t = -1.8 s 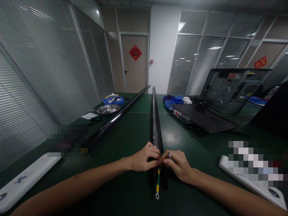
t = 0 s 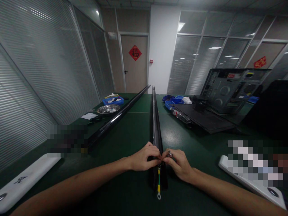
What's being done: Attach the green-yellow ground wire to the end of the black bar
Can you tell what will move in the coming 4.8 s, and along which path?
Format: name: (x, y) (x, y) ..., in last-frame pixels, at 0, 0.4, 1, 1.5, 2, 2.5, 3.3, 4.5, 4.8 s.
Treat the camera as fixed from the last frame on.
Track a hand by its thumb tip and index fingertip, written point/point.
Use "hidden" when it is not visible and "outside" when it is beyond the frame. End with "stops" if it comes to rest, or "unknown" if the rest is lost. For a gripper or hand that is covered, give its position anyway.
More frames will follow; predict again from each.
right hand: (163, 158)/(163, 163) (161, 163)/(163, 165) (161, 166)/(163, 165) (161, 166)/(163, 167) (162, 164)/(163, 166) (163, 161)/(163, 165) (164, 160)/(163, 165) stops

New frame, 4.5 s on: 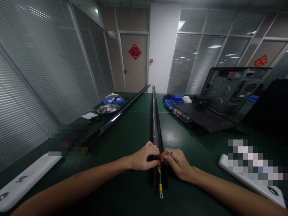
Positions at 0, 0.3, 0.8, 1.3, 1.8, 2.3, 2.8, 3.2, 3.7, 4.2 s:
right hand: (165, 156)/(163, 163) (164, 157)/(164, 162) (161, 162)/(163, 164) (163, 160)/(163, 164) (162, 159)/(164, 163) (164, 156)/(162, 162) (164, 157)/(163, 162) (161, 160)/(164, 163) (162, 159)/(163, 164) (163, 157)/(163, 163)

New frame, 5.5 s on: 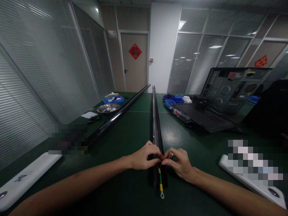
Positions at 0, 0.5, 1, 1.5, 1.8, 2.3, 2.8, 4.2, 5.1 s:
right hand: (161, 162)/(164, 161) (161, 164)/(164, 163) (161, 161)/(164, 162) (161, 160)/(164, 162) (162, 159)/(164, 163) (163, 158)/(164, 162) (161, 160)/(164, 163) (164, 156)/(162, 161) (163, 156)/(162, 163)

